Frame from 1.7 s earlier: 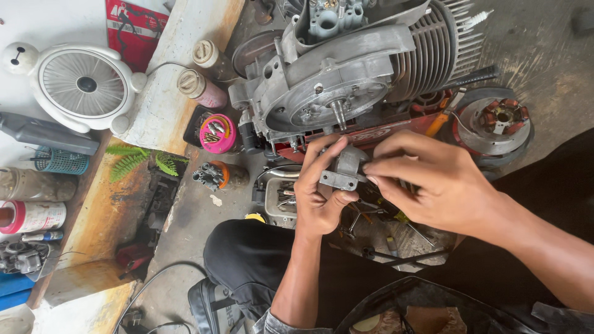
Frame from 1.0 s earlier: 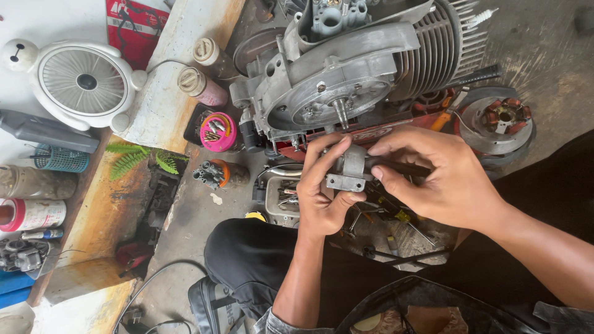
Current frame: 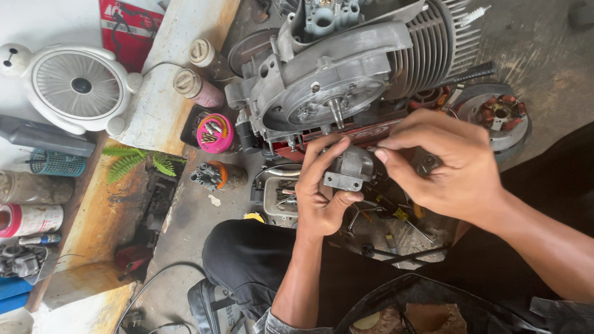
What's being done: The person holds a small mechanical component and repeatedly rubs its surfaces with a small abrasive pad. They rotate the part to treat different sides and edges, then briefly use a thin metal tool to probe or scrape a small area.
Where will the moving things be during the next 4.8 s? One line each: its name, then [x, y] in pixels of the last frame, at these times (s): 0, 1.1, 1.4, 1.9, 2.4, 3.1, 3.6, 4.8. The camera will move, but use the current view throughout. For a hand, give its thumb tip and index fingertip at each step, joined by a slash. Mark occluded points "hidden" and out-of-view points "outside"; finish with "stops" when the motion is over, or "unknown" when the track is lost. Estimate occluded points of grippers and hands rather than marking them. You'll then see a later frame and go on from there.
gray metal gear selector housing: [350, 169] [349, 170] [348, 171] [350, 169] [346, 171] [349, 170] [355, 178] [369, 186]
small gray piece of sandpaper: [374, 149] [375, 157] [371, 170] [371, 184] [366, 182] [370, 160] [370, 160] [376, 157]
left hand: [356, 195]/[349, 140] [346, 197]/[351, 140] [345, 198]/[351, 142] [359, 194]/[346, 143] [360, 195]/[342, 147] [372, 191]/[345, 142] [347, 194]/[363, 143] [344, 171]/[373, 143]
right hand: [378, 150]/[383, 144] [381, 158]/[381, 154] [376, 171]/[376, 169] [378, 188]/[377, 179] [376, 184]/[369, 175] [379, 165]/[372, 152] [380, 167]/[375, 152] [384, 166]/[382, 148]

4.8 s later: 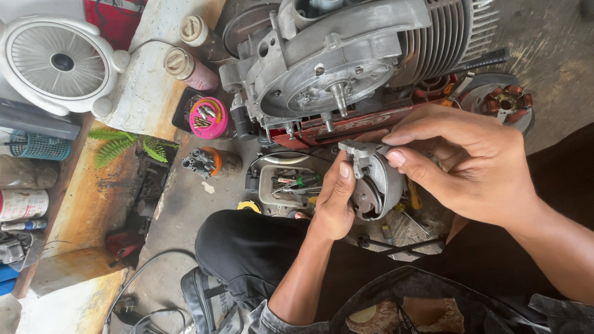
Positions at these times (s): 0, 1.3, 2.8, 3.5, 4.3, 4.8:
gray metal gear selector housing: [373, 179] [368, 181] [365, 167] [342, 155] stops
small gray piece of sandpaper: [383, 149] [381, 165] [388, 144] [364, 167] [372, 161] [391, 156]
left hand: [347, 163]/[377, 133] [346, 180]/[380, 142] [353, 170]/[364, 135] [354, 176]/[323, 128] [355, 174]/[323, 139] [345, 173]/[316, 129]
right hand: [392, 159]/[390, 140] [391, 170]/[386, 155] [397, 149]/[393, 136] [381, 169]/[377, 159] [397, 163]/[396, 153] [401, 163]/[398, 146]

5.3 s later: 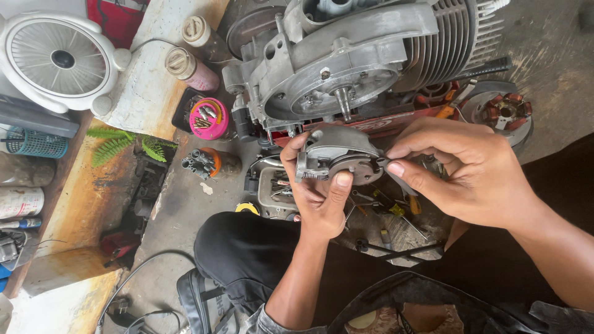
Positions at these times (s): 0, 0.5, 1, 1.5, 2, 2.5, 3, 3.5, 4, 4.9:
small gray piece of sandpaper: [395, 173] [387, 171] [383, 163] [381, 163] [382, 166] [378, 167] [379, 166] [382, 146] [382, 146] [382, 160]
left hand: [345, 177]/[307, 138] [342, 173]/[304, 140] [334, 168]/[299, 139] [337, 170]/[283, 133] [338, 166]/[302, 129] [333, 165]/[298, 128] [333, 167]/[299, 130] [350, 157]/[312, 138] [358, 163]/[339, 125] [364, 181]/[328, 140]
right hand: [392, 167]/[392, 159] [394, 167]/[391, 151] [388, 168]/[387, 149] [385, 164]/[383, 153] [385, 164]/[383, 155] [381, 165]/[383, 162] [384, 164]/[384, 156] [391, 152]/[390, 140] [388, 154]/[389, 145] [393, 165]/[392, 153]

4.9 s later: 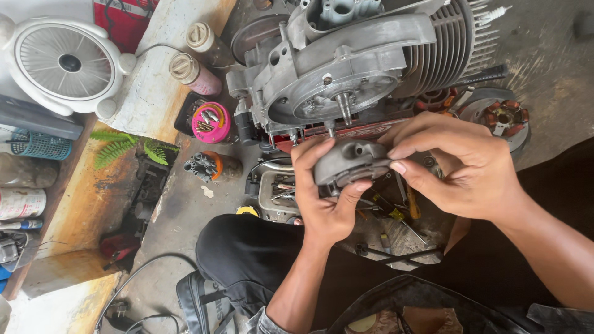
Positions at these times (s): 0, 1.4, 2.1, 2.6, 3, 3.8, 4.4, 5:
gray metal gear selector housing: [349, 164] [341, 177] [360, 164] [356, 164] [356, 164] [366, 172] [354, 170] [350, 169]
small gray piece of sandpaper: [382, 162] [388, 171] [380, 153] [375, 150] [373, 147] [376, 143] [368, 149] [365, 148]
left hand: [366, 183]/[331, 144] [341, 195]/[330, 169] [368, 173]/[349, 139] [365, 171]/[347, 139] [360, 170]/[345, 138] [361, 157]/[374, 149] [350, 159]/[351, 151] [345, 157]/[343, 150]
right hand: [393, 168]/[392, 156] [391, 168]/[391, 159] [397, 162]/[392, 148] [391, 159]/[388, 148] [389, 159]/[385, 145] [384, 152]/[384, 147] [379, 155]/[383, 150] [373, 156]/[377, 149]

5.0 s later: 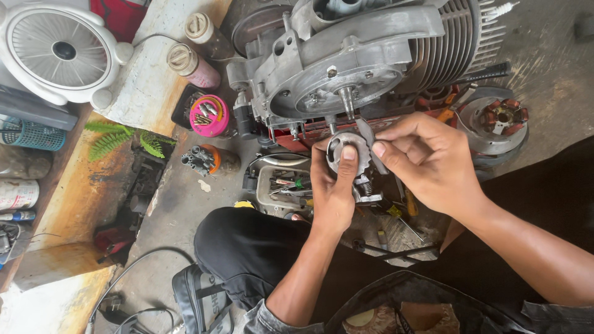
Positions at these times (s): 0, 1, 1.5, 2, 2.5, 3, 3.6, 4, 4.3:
small gray piece of sandpaper: [369, 142] [371, 150] [370, 154] [371, 154] [371, 151] [368, 153] [369, 148] [370, 140] [359, 136]
left hand: [349, 151]/[346, 144] [345, 156]/[332, 147] [343, 157]/[332, 146] [344, 156]/[336, 147] [343, 155]/[335, 147] [341, 157]/[328, 148] [344, 157]/[329, 148] [344, 157]/[327, 148] [333, 154]/[326, 148]
right hand: [377, 150]/[381, 143] [375, 158]/[380, 160] [376, 161]/[381, 167] [374, 162]/[380, 167] [375, 160]/[377, 161] [371, 177]/[386, 176] [376, 169]/[383, 175] [375, 164]/[380, 168] [368, 164]/[368, 161]

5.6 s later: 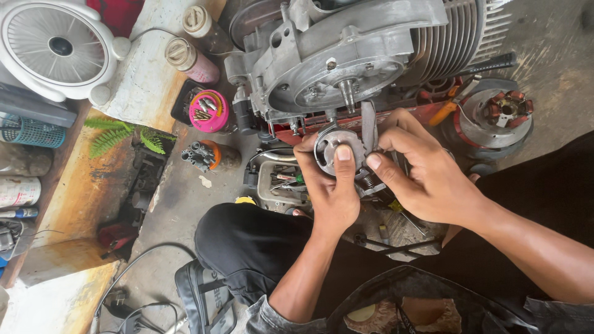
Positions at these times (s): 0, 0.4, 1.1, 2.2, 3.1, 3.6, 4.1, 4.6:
gray metal gear selector housing: [346, 158] [349, 159] [354, 162] [362, 167] [363, 171] [366, 171] [360, 169] [361, 172]
small gray piece of sandpaper: [368, 127] [371, 130] [377, 138] [387, 154] [380, 148] [379, 148] [396, 161] [395, 167]
left hand: [341, 151]/[328, 142] [344, 152]/[328, 139] [353, 157]/[338, 141] [363, 167]/[349, 147] [368, 172]/[350, 148] [375, 174]/[352, 148] [381, 177]/[353, 154] [374, 183]/[355, 159]
right hand: [373, 157]/[389, 165] [380, 152]/[386, 152] [380, 145]/[385, 154] [391, 156]/[400, 169] [392, 148]/[400, 151] [395, 150]/[399, 149] [408, 163]/[400, 150] [408, 169]/[395, 162]

